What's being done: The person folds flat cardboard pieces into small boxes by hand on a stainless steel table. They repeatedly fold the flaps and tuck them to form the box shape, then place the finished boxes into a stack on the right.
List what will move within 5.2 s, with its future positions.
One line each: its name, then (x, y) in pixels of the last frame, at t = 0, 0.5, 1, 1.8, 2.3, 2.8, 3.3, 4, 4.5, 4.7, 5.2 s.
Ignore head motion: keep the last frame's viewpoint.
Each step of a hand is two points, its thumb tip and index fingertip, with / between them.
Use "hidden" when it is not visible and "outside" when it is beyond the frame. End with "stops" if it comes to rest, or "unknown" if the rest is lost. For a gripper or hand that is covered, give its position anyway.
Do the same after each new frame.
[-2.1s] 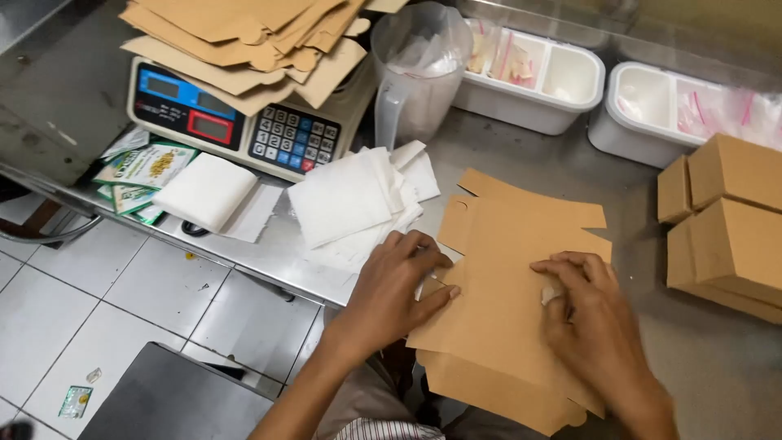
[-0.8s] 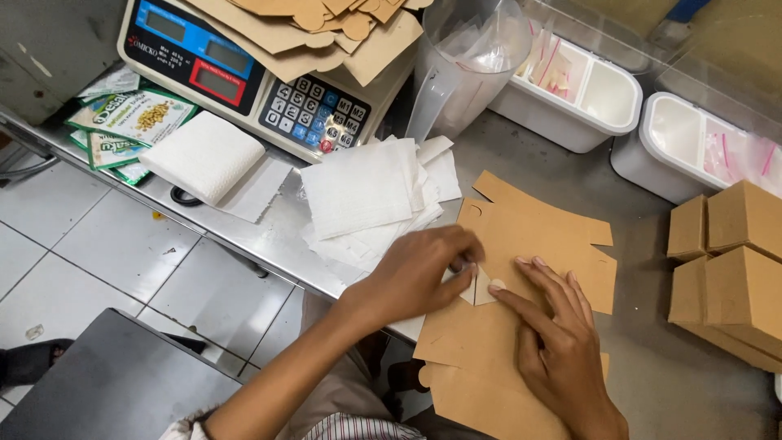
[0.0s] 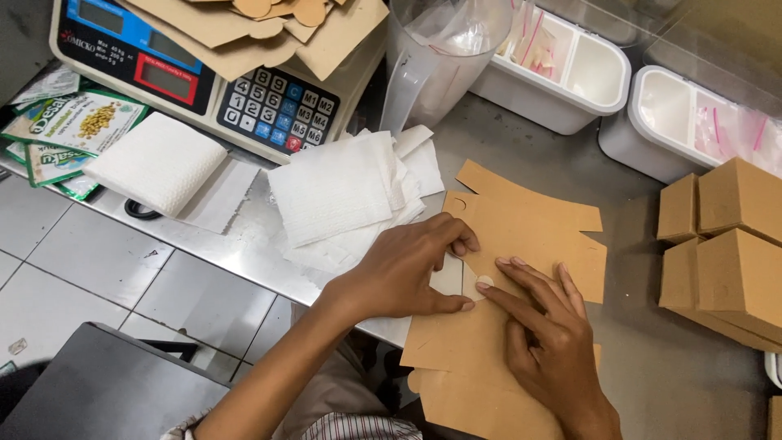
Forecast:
flat brown cardboard box blank: (501, 306) (504, 303) (509, 314) (524, 314) (630, 384) (502, 364) (499, 363) (479, 336) (483, 329) (487, 327) (494, 327)
left hand: (468, 309)/(470, 254) (467, 274)/(471, 242) (471, 264)/(471, 237) (491, 281)/(471, 256) (478, 367)/(532, 389) (455, 342)/(489, 329) (520, 346)/(534, 300) (522, 348)/(522, 304) (542, 365)/(529, 303) (544, 360)/(534, 302) (546, 355)/(541, 303)
right hand: (525, 314)/(482, 289) (523, 310)/(484, 286) (523, 311)/(488, 288) (606, 322)/(592, 312) (692, 343)/(665, 310) (578, 359)/(593, 314) (578, 354)/(591, 298) (545, 325)/(572, 244) (555, 306)/(570, 242) (565, 290)/(573, 240) (555, 305)/(570, 241)

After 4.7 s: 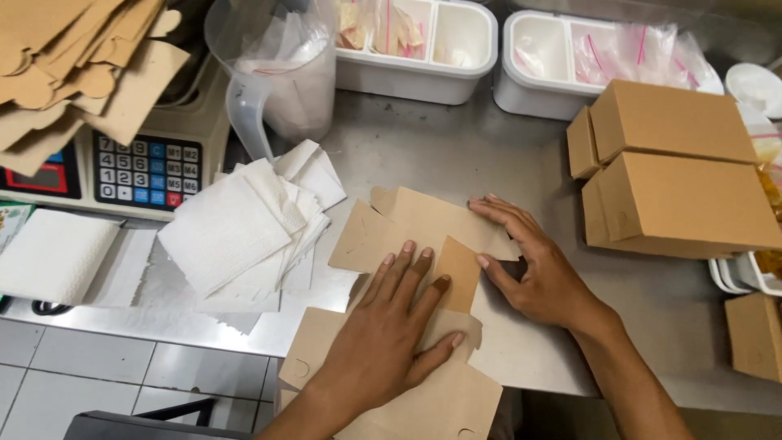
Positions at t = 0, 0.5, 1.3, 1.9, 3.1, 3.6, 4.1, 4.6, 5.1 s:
flat brown cardboard box blank: (407, 318) (408, 317) (408, 316) (402, 325) (417, 335) (416, 322) (420, 319) stops
left hand: (461, 335)/(445, 280) (457, 331)/(447, 281) (456, 331)/(447, 281) (441, 323)/(441, 292) (394, 314)/(383, 306) (373, 234)/(380, 214) (374, 267)/(382, 219) (376, 301)/(385, 218) (383, 258)/(387, 216)
right hand: (479, 258)/(472, 208) (469, 276)/(466, 211) (475, 266)/(470, 205) (473, 275)/(461, 218) (418, 248)/(435, 253) (408, 249)/(402, 212) stops

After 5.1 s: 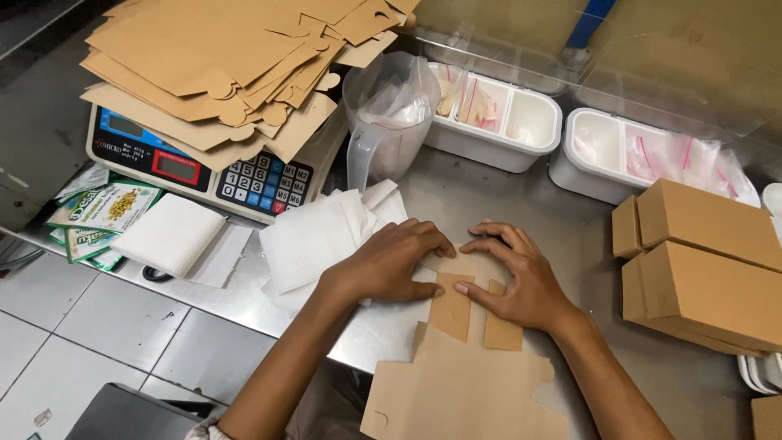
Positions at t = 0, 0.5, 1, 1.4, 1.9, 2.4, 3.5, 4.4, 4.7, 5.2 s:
flat brown cardboard box blank: (464, 352) (465, 353) (470, 355) (471, 355) (473, 360) (468, 367) (465, 353) (481, 345) (479, 345) (476, 342)
left hand: (440, 293)/(447, 258) (436, 315)/(449, 264) (444, 313)/(452, 263) (447, 325)/(454, 265) (445, 307)/(452, 264) (451, 314)/(446, 268) (419, 279)/(443, 253) (423, 367)/(437, 381) (443, 367)/(508, 354) (457, 378)/(500, 373)
right hand: (460, 286)/(462, 253) (463, 287)/(463, 254) (469, 278)/(466, 255) (472, 280)/(468, 258) (469, 286)/(469, 257) (473, 283)/(472, 258) (567, 314)/(559, 304) (575, 400)/(542, 399) (533, 398)/(553, 334) (523, 409)/(526, 349)

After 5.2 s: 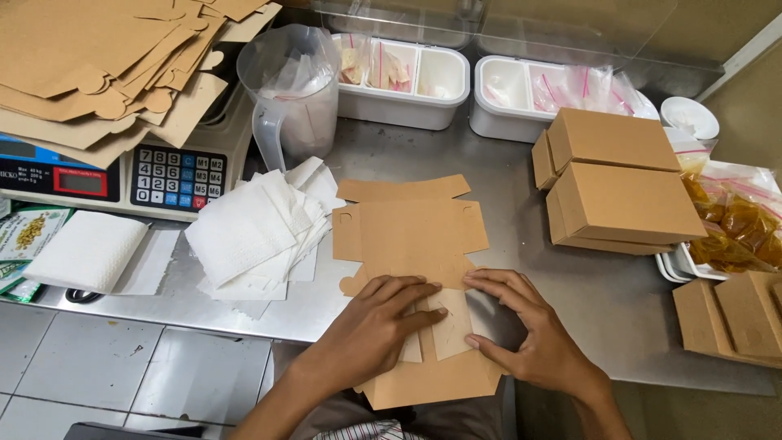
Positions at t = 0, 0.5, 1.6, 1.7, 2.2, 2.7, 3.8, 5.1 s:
flat brown cardboard box blank: (415, 288) (419, 289) (415, 288) (411, 289) (416, 283) (418, 281) (419, 277) (439, 305)
left hand: (405, 326)/(442, 312) (414, 339)/(445, 317) (410, 338)/(428, 279) (411, 337)/(416, 259) (391, 296)/(403, 250) (403, 344)/(412, 256) (408, 342)/(413, 254) (381, 352)/(374, 340)
right hand: (466, 338)/(460, 284) (463, 298)/(461, 256) (456, 294)/(453, 263) (450, 296)/(440, 264) (425, 305)/(434, 256) (425, 305)/(433, 253) (427, 300)/(432, 248) (521, 320)/(527, 315)

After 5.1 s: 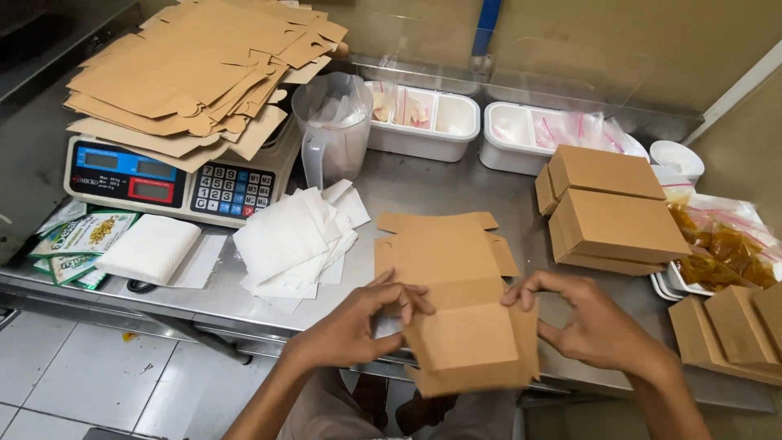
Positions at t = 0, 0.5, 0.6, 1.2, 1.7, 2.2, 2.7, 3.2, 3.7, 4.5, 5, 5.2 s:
flat brown cardboard box blank: (455, 301) (478, 257) (460, 257) (450, 293) (454, 314) (451, 298) (430, 278) (425, 272) stops
left hand: (404, 339)/(399, 325) (373, 276)/(346, 269) (377, 260)/(356, 245) (431, 222)/(454, 214) (481, 280)/(496, 238) (482, 332)/(483, 263) (489, 298)/(502, 257) (473, 329)/(495, 274) (471, 309)/(497, 272) (472, 310)/(497, 270) (471, 313)/(492, 275) (472, 314)/(492, 275)
right hand: (527, 319)/(532, 312) (535, 321)/(574, 331) (519, 304)/(521, 270) (500, 356)/(502, 360) (524, 370)/(522, 400) (563, 312)/(558, 315) (498, 326)/(489, 302) (523, 284)/(534, 290) (492, 316)/(525, 305) (500, 302)/(527, 302) (516, 286)/(537, 287) (507, 301)/(528, 296)

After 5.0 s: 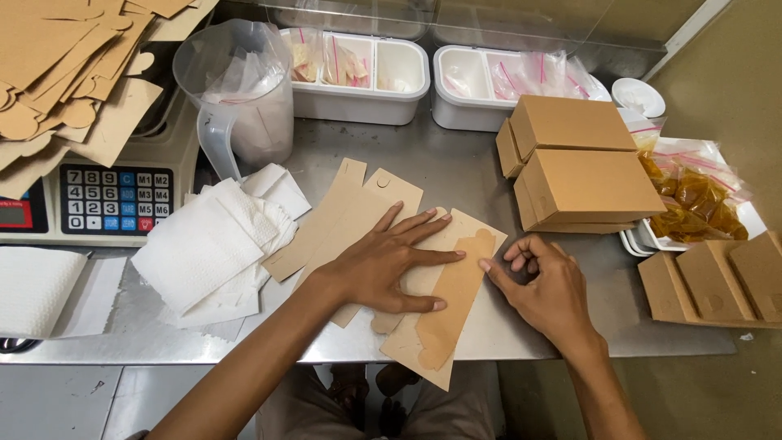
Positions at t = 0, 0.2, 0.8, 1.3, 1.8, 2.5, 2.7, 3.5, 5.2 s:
flat brown cardboard box blank: (385, 268) (385, 267) (386, 267) (386, 268) (384, 268) (385, 267) (385, 268) (387, 270) (387, 294)
left hand: (442, 313)/(461, 262) (443, 314)/(460, 261) (443, 309)/(465, 258) (442, 312)/(466, 257) (441, 315)/(460, 263) (441, 310)/(465, 256) (443, 311)/(465, 256) (446, 297)/(463, 226) unknown
right hand: (487, 266)/(509, 264) (478, 286)/(501, 277) (446, 345)/(478, 326) (481, 279)/(501, 280) (484, 271)/(500, 272) (452, 339)/(476, 329) (459, 323)/(481, 315) (487, 291)/(472, 256) (499, 298)/(493, 268)

